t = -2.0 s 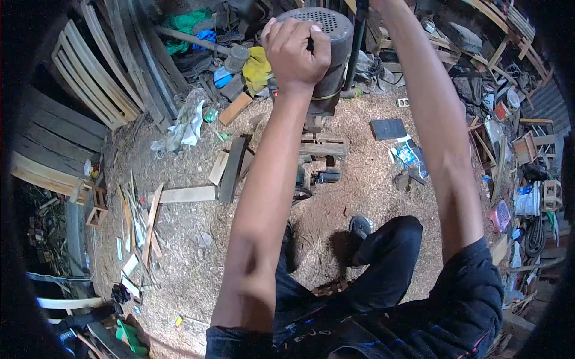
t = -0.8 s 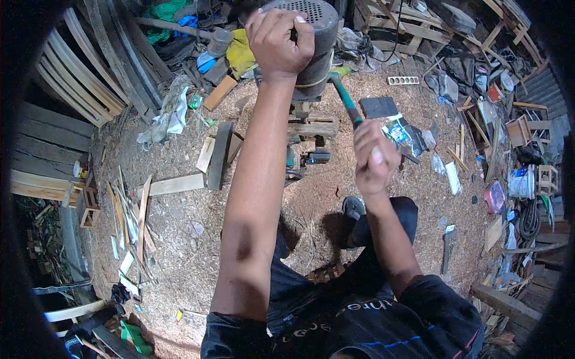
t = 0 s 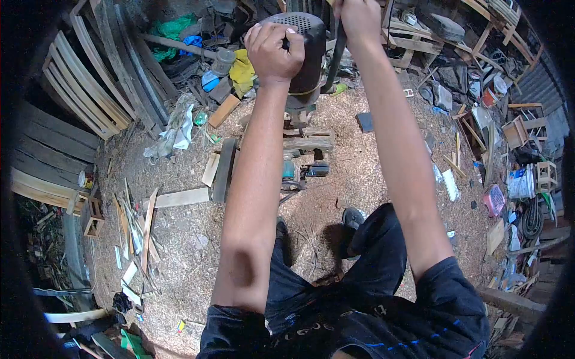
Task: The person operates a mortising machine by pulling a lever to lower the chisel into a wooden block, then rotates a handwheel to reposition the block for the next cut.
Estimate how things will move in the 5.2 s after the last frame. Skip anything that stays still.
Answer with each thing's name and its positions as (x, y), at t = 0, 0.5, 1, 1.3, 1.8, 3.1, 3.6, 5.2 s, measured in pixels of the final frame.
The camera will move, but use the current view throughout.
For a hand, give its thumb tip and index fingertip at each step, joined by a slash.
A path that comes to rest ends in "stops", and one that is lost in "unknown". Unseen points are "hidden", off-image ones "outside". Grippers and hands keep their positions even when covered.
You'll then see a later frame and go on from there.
teal feed lever with black grip: (339, 49) (331, 50) (327, 10) (329, 35) hidden hidden hidden (333, 36)
metal handle with black ball knob: (287, 197) (287, 197) (287, 197) (287, 197) (287, 197) (271, 200) (276, 199) (283, 196)
left hand: (293, 32)/(293, 31) (289, 23)/(292, 22) (290, 18)/(293, 17) (272, 52)/(264, 32) (275, 197)/(267, 184) (273, 209)/(270, 204) (274, 205)/(275, 202) (292, 16)/(291, 17)
right hand: outside/(339, 6) outside (325, 22)/(327, 22) (335, 60)/(336, 56) (301, 206)/(303, 191) (280, 206)/(282, 201) (288, 203)/(286, 195) outside

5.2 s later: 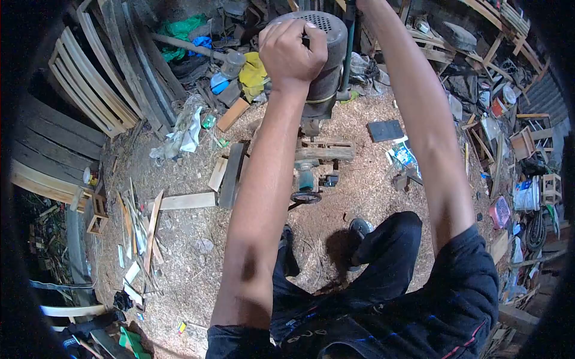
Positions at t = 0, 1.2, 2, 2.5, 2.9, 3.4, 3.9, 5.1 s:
teal feed lever with black grip: (349, 45) (354, 150) (347, 161) (344, 158) (344, 160) (343, 158) (342, 157) (346, 55)
grey cylindrical mortiser motor head: (320, 58) (322, 79) (326, 95) (324, 91) (322, 91) (321, 91) (321, 88) (320, 57)
left hand: (312, 25)/(310, 26) (318, 54)/(314, 54) (320, 66)/(316, 68) (316, 66)/(318, 64) (316, 68)/(320, 67) (316, 72)/(320, 70) (314, 67)/(317, 66) (312, 19)/(314, 20)
right hand: outside (356, 161)/(358, 164) (349, 198)/(355, 181) (342, 199)/(352, 182) (340, 201)/(351, 184) (338, 199)/(349, 185) (337, 200)/(349, 183) (335, 21)/(342, 23)

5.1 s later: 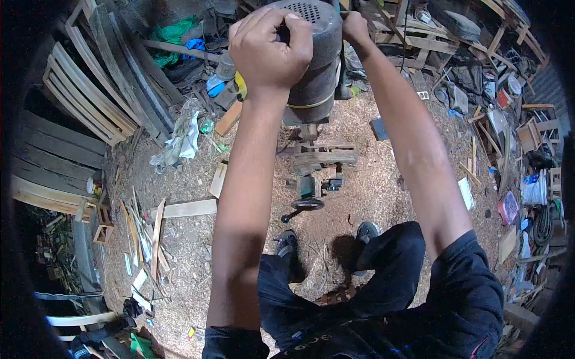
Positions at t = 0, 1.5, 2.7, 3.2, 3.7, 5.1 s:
teal feed lever with black grip: (342, 52) (342, 52) (342, 52) (337, 21) (346, 38) (352, 155)
grey cylindrical mortiser motor head: (311, 58) (300, 80) (300, 80) (309, 52) (312, 59) (321, 83)
left hand: (293, 13)/(298, 14) (290, 219)/(286, 218) (265, 140)/(239, 112) (292, 19)/(297, 12) (292, 31)/(299, 24) (303, 64)/(310, 59)
right hand: (329, 14)/(337, 16) (318, 207)/(310, 196) (368, 110)/(366, 99) outside outside (351, 199)/(356, 202)

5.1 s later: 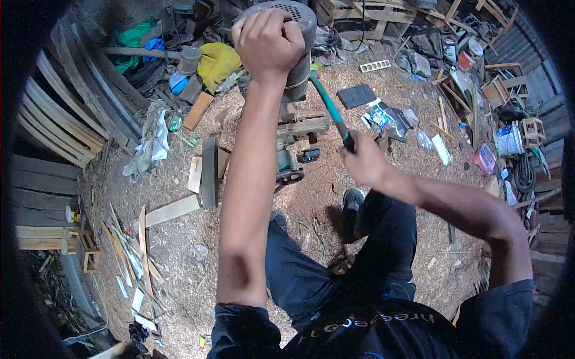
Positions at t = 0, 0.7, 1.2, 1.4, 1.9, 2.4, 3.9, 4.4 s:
teal feed lever with black grip: (332, 109) (321, 129) (331, 31) (313, 24) outside hidden hidden hidden
grey cylindrical mortiser motor head: (294, 47) (290, 51) (287, 34) (285, 30) (282, 17) (275, 38) stops
left hand: (283, 20)/(289, 18) (282, 35)/(288, 29) (278, 1)/outside outside outside (248, 118)/(228, 104) (271, 199)/(266, 196) (275, 198)/(268, 190)
right hand: (341, 148)/(346, 151) (325, 170)/(332, 154) outside outside outside (313, 137)/(318, 134) (296, 203)/(296, 177) (297, 195)/(298, 179)

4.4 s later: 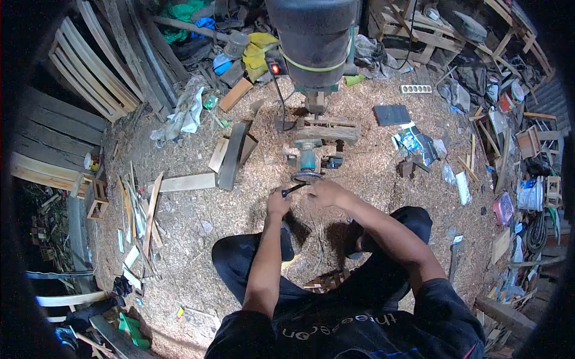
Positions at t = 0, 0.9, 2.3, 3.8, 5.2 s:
teal feed lever with black grip: hidden (350, 1) (359, 109) (364, 119) (353, 37)
grey cylindrical mortiser motor head: (314, 38) (323, 26) (326, 50) (325, 51) (318, 37)
left hand: (288, 195)/(282, 186) outside (318, 24)/(320, 19) (319, 28)/(320, 23) (296, 10)/outside
right hand: (308, 197)/(313, 182) outside (341, 141)/(353, 113) (363, 148)/(361, 147) (366, 55)/(366, 53)

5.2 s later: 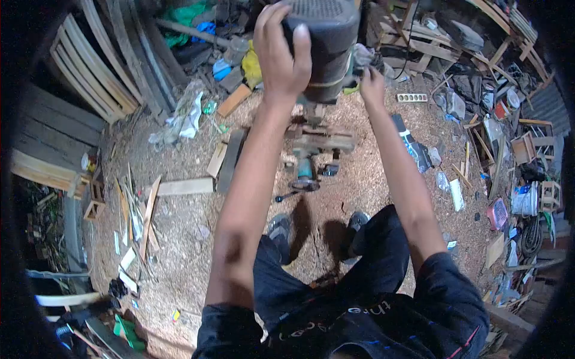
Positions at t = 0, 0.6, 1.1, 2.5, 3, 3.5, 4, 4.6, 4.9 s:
teal feed lever with black grip: (352, 49) hidden hidden (353, 13) (356, 27) (365, 111) (362, 123) (354, 129) (351, 135)
metal handle with black ball knob: (285, 196) (287, 196) (294, 197) stops
grey cylindrical mortiser motor head: (323, 43) (323, 43) (323, 43) (320, 44) (324, 46) (323, 59) (325, 62) (328, 67) (329, 78)
left hand: (301, 29)/(292, 9) (285, 200)/(279, 193) (296, 202)/(289, 199) outside/(313, 3) (301, 6)/(311, 6) (305, 31)/(313, 30) (310, 36)/(314, 34) (307, 39)/(315, 37) (307, 42)/(312, 43)
right hand: (364, 67)/(364, 65) (317, 194)/(314, 175) (320, 187)/(315, 182) outside outside (397, 126)/(375, 133) (349, 144)/(361, 141) (361, 169)/(360, 153) (356, 180)/(361, 162)

